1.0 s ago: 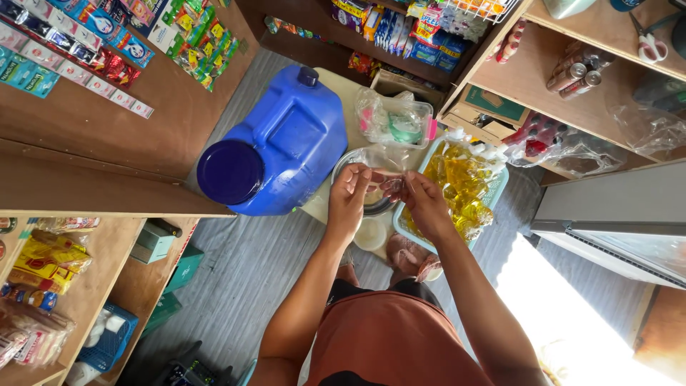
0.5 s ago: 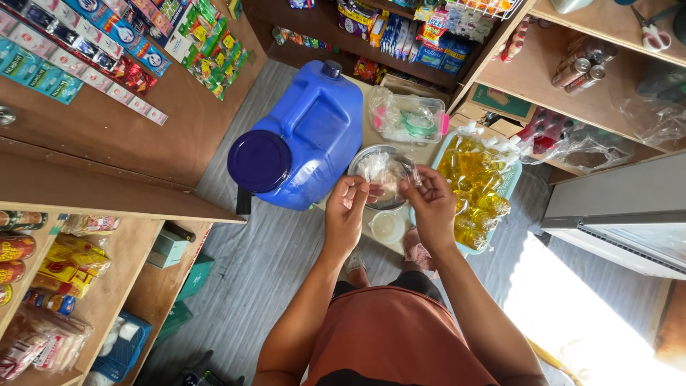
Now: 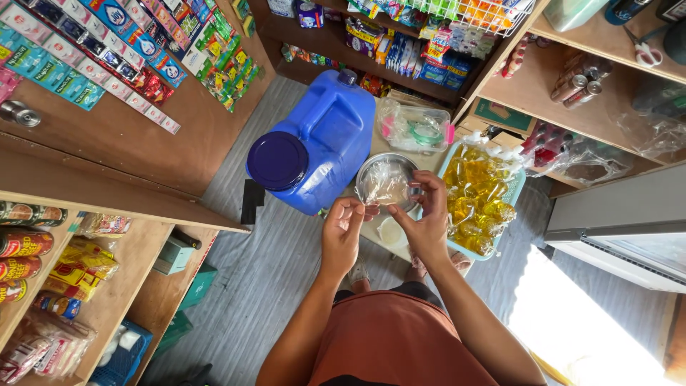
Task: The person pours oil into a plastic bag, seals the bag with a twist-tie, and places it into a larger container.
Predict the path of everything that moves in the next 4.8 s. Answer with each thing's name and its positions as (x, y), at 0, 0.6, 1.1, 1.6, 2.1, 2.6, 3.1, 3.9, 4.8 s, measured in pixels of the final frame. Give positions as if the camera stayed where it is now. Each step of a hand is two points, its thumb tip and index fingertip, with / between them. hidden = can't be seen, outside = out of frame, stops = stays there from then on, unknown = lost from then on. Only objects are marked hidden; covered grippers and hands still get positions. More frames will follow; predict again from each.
small clear plastic bag: (383, 191) (381, 205) (387, 218) (403, 216) (411, 233) (414, 229) (412, 229) (406, 227) (406, 225)
left hand: (361, 208)/(364, 206) (370, 215)/(372, 211) (364, 209)/(364, 203) (360, 216)/(366, 194) (404, 217)/(410, 210) (402, 218)/(409, 209) (402, 218)/(407, 208) (400, 214)/(405, 204) (401, 221)/(399, 213)
right hand: (388, 207)/(416, 178) (392, 211)/(392, 194) (406, 206)/(408, 203) (431, 193)/(435, 187) (427, 219)/(430, 197) (435, 207)/(426, 217) (428, 214)/(426, 207) (417, 222)/(413, 216) (422, 222)/(423, 216)

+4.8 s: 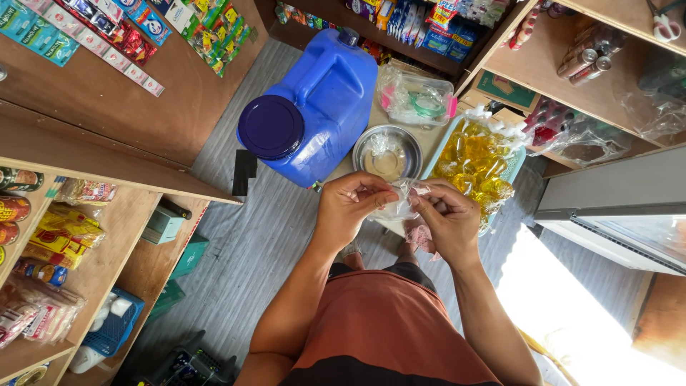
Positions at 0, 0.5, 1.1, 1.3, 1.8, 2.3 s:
small clear plastic bag: (397, 203) (397, 195) (391, 212) (387, 212) (382, 218) (383, 221)
left hand: (392, 198)/(390, 189) (382, 182)/(383, 175) (388, 215)/(389, 196) (382, 210)/(386, 203) (381, 221)/(380, 208) (373, 211)/(379, 204)
right hand: (414, 199)/(415, 193) (410, 211)/(413, 175) (401, 209)/(400, 209) (399, 205)/(394, 200) (394, 211)/(388, 213) (392, 216)/(389, 208)

